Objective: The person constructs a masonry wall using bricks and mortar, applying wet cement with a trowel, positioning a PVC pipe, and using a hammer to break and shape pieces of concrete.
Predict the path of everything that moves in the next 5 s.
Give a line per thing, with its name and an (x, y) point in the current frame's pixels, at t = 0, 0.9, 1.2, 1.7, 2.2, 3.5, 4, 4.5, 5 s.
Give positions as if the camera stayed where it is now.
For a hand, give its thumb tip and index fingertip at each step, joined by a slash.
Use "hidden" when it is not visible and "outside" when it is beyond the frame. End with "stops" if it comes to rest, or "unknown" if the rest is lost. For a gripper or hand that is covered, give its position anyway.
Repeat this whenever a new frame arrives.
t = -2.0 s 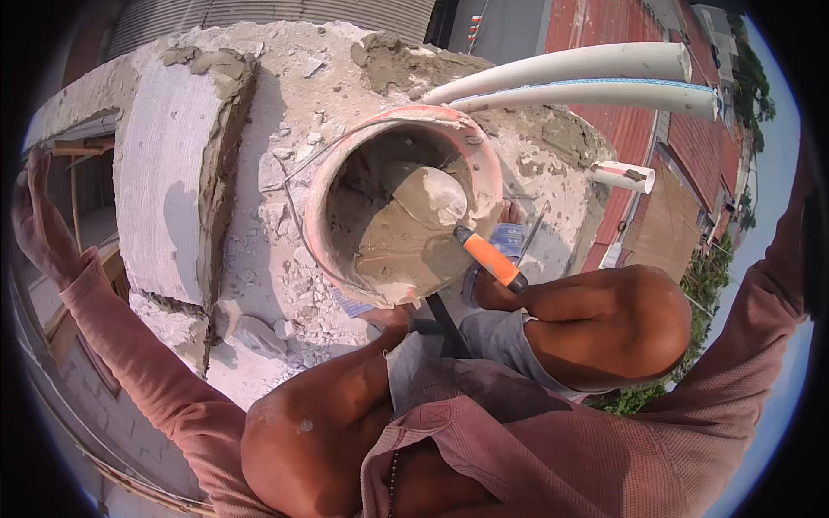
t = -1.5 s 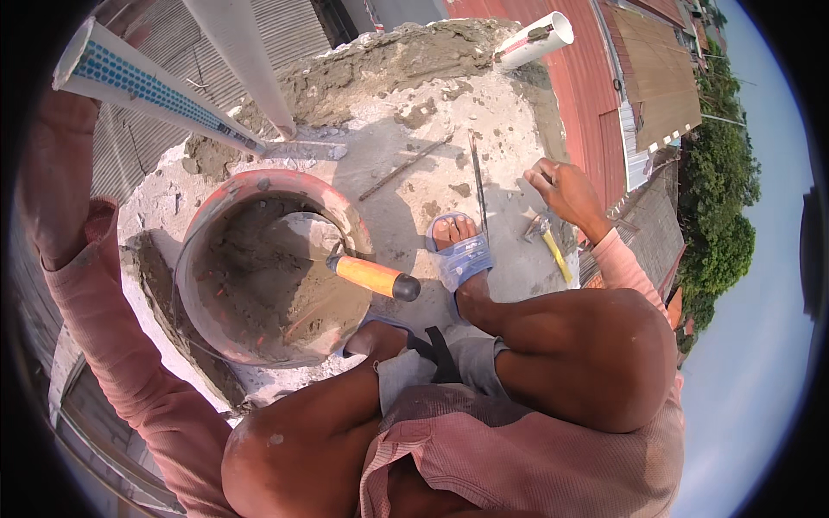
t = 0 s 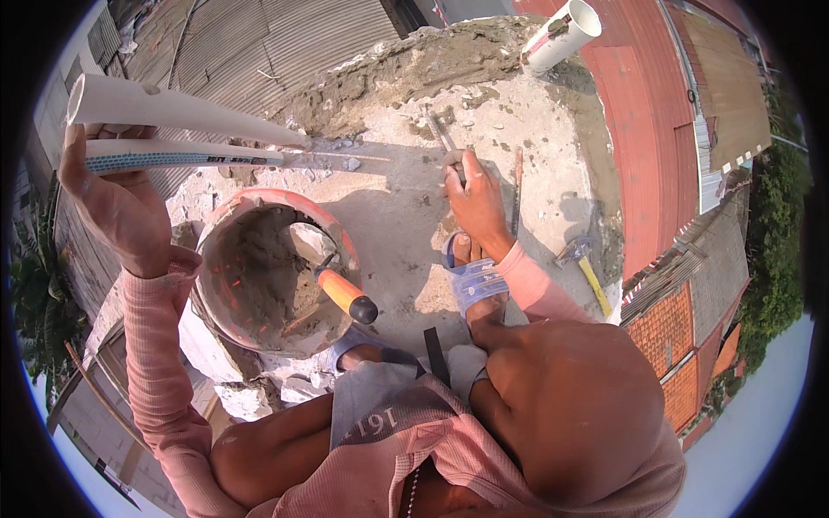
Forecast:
claw hammer with yellow handle: (587, 272) (587, 272) (587, 272) (587, 272) (587, 272) (587, 235) (547, 193) (547, 226) (551, 172)
short steel rod chisel: (444, 141) (526, 98) (550, 86) (536, 114) (491, 137) (501, 105) (505, 104) (507, 104) (508, 97)
left hand: (74, 145)/(105, 95) (118, 112)/(123, 70) (116, 113)/(122, 68) (109, 115)/(118, 69) (80, 444)/(54, 346) (501, 102)/(511, 118) (505, 104)/(514, 117) (510, 92)/(518, 108) (513, 83)/(523, 97)
right hand: (448, 170)/(453, 155) (541, 60)/(540, 57) (566, 84)/(568, 81) (548, 133)/(551, 127) (488, 160)/(494, 145) (582, 240)/(595, 227) (566, 191)/(574, 181) (560, 208)/(576, 205) (567, 180)/(583, 176)

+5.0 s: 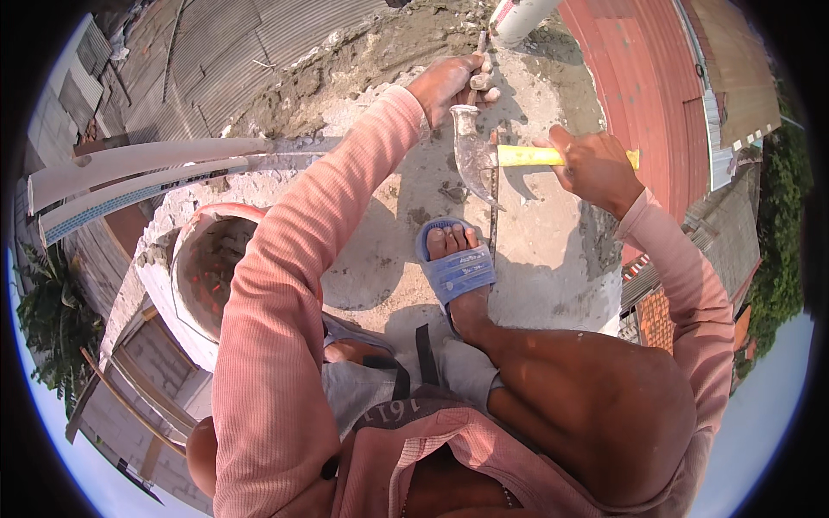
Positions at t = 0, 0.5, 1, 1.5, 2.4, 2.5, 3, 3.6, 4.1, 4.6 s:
claw hammer with yellow handle: (525, 155) (512, 209) (516, 164) (514, 198) (526, 131) (536, 127) (505, 206) (501, 204) (521, 142) (497, 199)
short steel rod chisel: (477, 73) (467, 73) (472, 53) (471, 68) (477, 55) (464, 59) (474, 64) (471, 69) stops
left hand: (481, 57)/(493, 71) (472, 61)/(480, 75) (470, 40)/(481, 55) (472, 69)/(473, 87) (485, 53)/(497, 67) (467, 55)/(477, 70) (481, 47)/(493, 65) (479, 49)/(487, 69) (483, 53)/(492, 72) (478, 57)/(459, 85)
right hand: (546, 162)/(564, 158) (540, 183)/(538, 170) (541, 162)/(548, 150) (535, 192)/(539, 181) (554, 145)/(563, 137) (553, 144)/(565, 137) (532, 184)/(531, 165) (523, 194)/(522, 172) (550, 157)/(552, 145) (519, 192)/(528, 180)

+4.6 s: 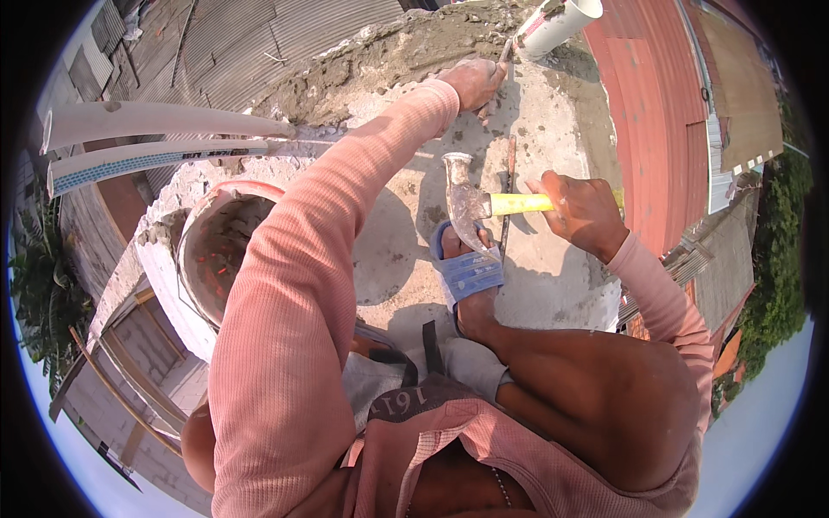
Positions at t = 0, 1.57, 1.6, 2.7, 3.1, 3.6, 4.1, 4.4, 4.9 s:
claw hammer with yellow handle: (516, 203) (502, 220) (504, 235) (524, 205) (561, 260) (571, 243) (571, 214) (565, 207) (559, 247)
short steel rod chisel: (496, 78) (494, 77) (495, 79) (501, 105) (521, 101) (516, 106) (517, 96) (520, 96) (512, 98)
left hand: (508, 68)/(486, 93) (509, 66)/(509, 87) (508, 67)/(507, 88) (512, 95)/(498, 117) (521, 91)/(517, 109) (519, 94)/(516, 116) (520, 84)/(520, 104) (526, 84)/(529, 105) (511, 87)/(514, 104)
right hand: (537, 199)/(547, 188) (535, 198)/(541, 188) (525, 206)/(533, 199) (548, 212)/(553, 200) (565, 216)/(582, 216) (579, 209)/(596, 213) (571, 194)/(587, 196) (576, 198)/(586, 195) (567, 222)/(572, 211)

